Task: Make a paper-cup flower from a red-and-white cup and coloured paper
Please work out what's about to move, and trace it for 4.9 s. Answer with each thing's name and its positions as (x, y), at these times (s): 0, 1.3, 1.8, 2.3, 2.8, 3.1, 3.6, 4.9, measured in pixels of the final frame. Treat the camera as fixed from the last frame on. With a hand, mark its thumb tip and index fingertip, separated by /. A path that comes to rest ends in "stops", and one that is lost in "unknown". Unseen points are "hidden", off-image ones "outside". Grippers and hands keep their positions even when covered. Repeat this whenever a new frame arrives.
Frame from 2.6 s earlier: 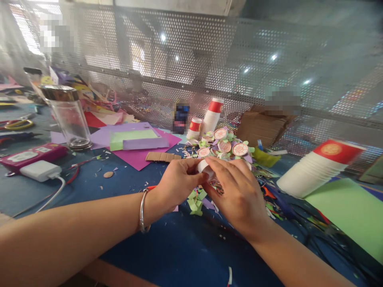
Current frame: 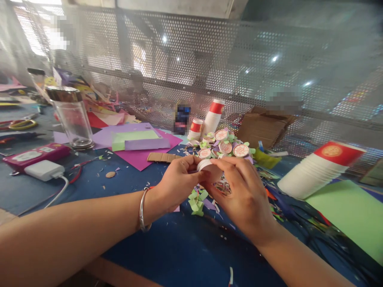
left hand: (214, 177)/(208, 171) (210, 166)/(207, 169) (210, 162)/(208, 169) (217, 171)/(209, 167) (218, 168)/(208, 163) (214, 178)/(208, 173) (221, 179)/(204, 176) (221, 186)/(218, 174)
right hand: (207, 177)/(212, 161) (209, 178)/(210, 163) (209, 179)/(209, 162) (211, 177)/(216, 160) (218, 172)/(219, 168) (217, 175)/(222, 171) (221, 176)/(217, 169) (217, 177)/(220, 162)

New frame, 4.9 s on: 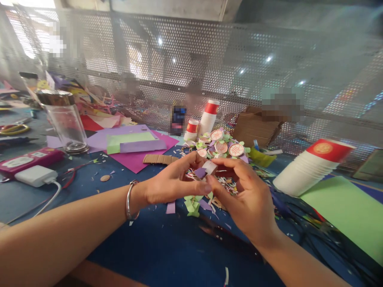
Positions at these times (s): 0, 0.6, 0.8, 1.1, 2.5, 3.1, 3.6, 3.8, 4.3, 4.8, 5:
left hand: (212, 187)/(210, 175) (206, 163)/(202, 170) (207, 165)/(202, 171) (207, 164)/(202, 170) (210, 182)/(199, 176) (213, 192)/(200, 178) (213, 188)/(203, 176) (212, 185)/(203, 176) (211, 182)/(200, 175) (208, 174)/(193, 175) (206, 175)/(194, 177)
right hand: (209, 177)/(212, 163) (208, 177)/(212, 163) (209, 179)/(213, 163) (210, 179)/(214, 162) (209, 182)/(212, 167) (211, 183)/(214, 169) (211, 182)/(213, 168) (212, 182)/(214, 167) (211, 181)/(213, 166) (206, 183)/(206, 170) (206, 183)/(205, 170)

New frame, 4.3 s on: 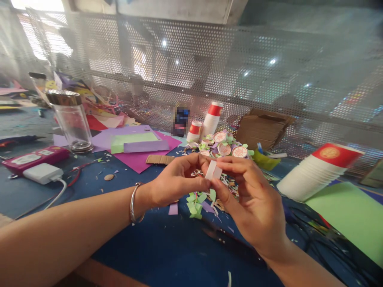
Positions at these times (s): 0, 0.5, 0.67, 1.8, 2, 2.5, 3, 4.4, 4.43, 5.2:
left hand: (216, 184)/(205, 177) (213, 176)/(197, 176) (211, 177)/(198, 178) (216, 170)/(210, 180) (216, 169)/(210, 180) (217, 167)/(215, 177) (216, 168)/(214, 177) (214, 169)/(210, 176) (214, 169)/(210, 176) (213, 167)/(205, 177)
right hand: (215, 183)/(218, 168) (210, 185)/(211, 171) (210, 184)/(210, 171) (219, 181)/(215, 166) (220, 179)/(215, 163) (219, 177)/(213, 160) (221, 179)/(213, 161) (217, 171)/(217, 160) (217, 171)/(217, 161) (212, 174)/(210, 172)

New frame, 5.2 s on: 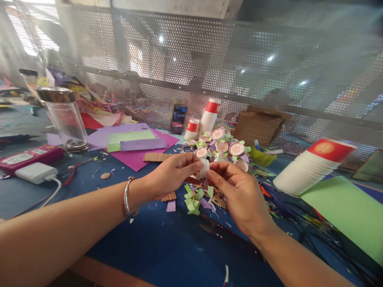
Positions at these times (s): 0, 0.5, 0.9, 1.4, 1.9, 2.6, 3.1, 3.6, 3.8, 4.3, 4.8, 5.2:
white paper cup base with purple strip: (203, 168) (205, 167) (204, 169) (200, 170) (201, 169) (206, 164) (207, 164) (202, 154) (205, 158) (203, 152) (197, 157) (196, 161)
left hand: (209, 164)/(201, 173) (212, 171)/(203, 177) (212, 170)/(202, 178) (210, 168)/(201, 180) (209, 165)/(206, 178) (209, 180)/(195, 174) (215, 180)/(208, 168) (206, 158)/(198, 157) (208, 161)/(202, 158) (205, 158)/(194, 154) (204, 163)/(193, 151) (206, 168)/(195, 158)
right hand: (208, 171)/(207, 169) (208, 170)/(208, 170) (207, 172)/(208, 170) (202, 175)/(202, 171) (206, 175)/(204, 178) (212, 173)/(210, 176) (218, 171)/(216, 175) (210, 169)/(209, 178) (212, 168)/(211, 177) (209, 169)/(210, 177) (207, 171)/(208, 180) (207, 170)/(208, 173)

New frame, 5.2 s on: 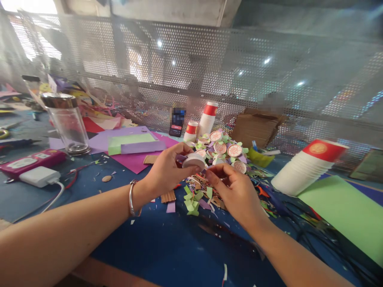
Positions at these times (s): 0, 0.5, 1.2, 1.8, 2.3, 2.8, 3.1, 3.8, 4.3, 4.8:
white paper cup base with purple strip: (194, 163) (201, 170) (206, 169) (201, 176) (189, 162) (184, 163) (182, 158) (169, 138) (174, 144) (197, 225)
orange-red marker pen: (173, 187) (173, 187) (173, 187) (173, 187) (173, 187) (173, 187) (173, 187) (159, 189) (210, 182) (247, 186)
left hand: (204, 170)/(194, 160) (208, 177)/(202, 173) (208, 181)/(202, 159) (198, 173)/(197, 162) (189, 164)/(193, 155) (186, 161)/(186, 146) (183, 160)/(183, 143) (169, 133)/(166, 133) (176, 141)/(173, 139) (204, 217)/(202, 211)
right hand: (205, 171)/(206, 175) (205, 176)/(202, 172) (212, 169)/(209, 172) (209, 171)/(203, 179) (212, 208)/(218, 213) (221, 230)/(224, 232) (231, 234)/(229, 234) (169, 186)/(168, 185) (206, 190)/(208, 193) (232, 186)/(231, 189)

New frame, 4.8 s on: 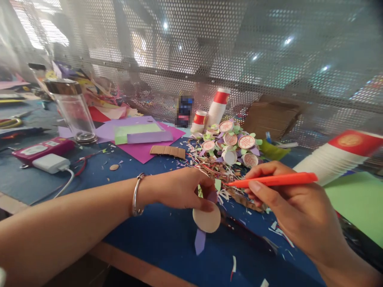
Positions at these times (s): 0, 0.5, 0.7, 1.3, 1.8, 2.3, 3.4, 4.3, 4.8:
orange-red marker pen: (273, 180) (241, 201) (233, 200) (227, 202) (227, 204) (230, 206) (232, 199) (227, 200) (228, 204)
left hand: (215, 210)/(212, 204) (199, 219)/(212, 196) (197, 226)/(213, 196) (199, 224)/(212, 199) (200, 224)/(210, 200) (198, 223)/(211, 202) stops
right hand: (249, 179)/(246, 182) (225, 201)/(224, 210) (218, 203)/(218, 208) (214, 202)/(214, 210) (214, 203)/(213, 212) (217, 209)/(218, 218) (219, 197)/(220, 206) (213, 198)/(212, 206) (216, 203)/(216, 211)

